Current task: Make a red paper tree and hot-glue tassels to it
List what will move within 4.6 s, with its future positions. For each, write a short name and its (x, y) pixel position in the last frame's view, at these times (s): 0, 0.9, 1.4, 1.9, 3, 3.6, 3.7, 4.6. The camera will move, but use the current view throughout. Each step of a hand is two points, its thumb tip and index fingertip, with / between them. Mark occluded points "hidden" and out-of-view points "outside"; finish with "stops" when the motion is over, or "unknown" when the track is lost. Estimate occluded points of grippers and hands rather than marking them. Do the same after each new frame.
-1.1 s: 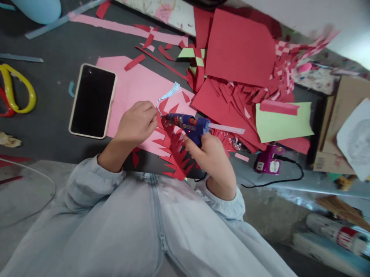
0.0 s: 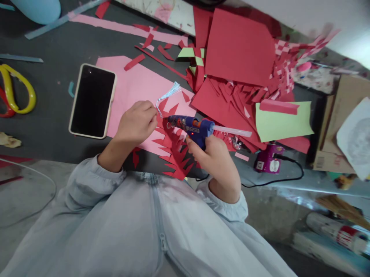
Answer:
left hand: (154, 116)/(157, 118) (153, 117)/(155, 120) (151, 131)/(150, 132) (154, 135)/(156, 131) stops
right hand: (186, 140)/(195, 149) (190, 143)/(197, 152) (188, 141)/(195, 150) (182, 137)/(189, 146) (182, 137)/(189, 146) (184, 138)/(189, 144) stops

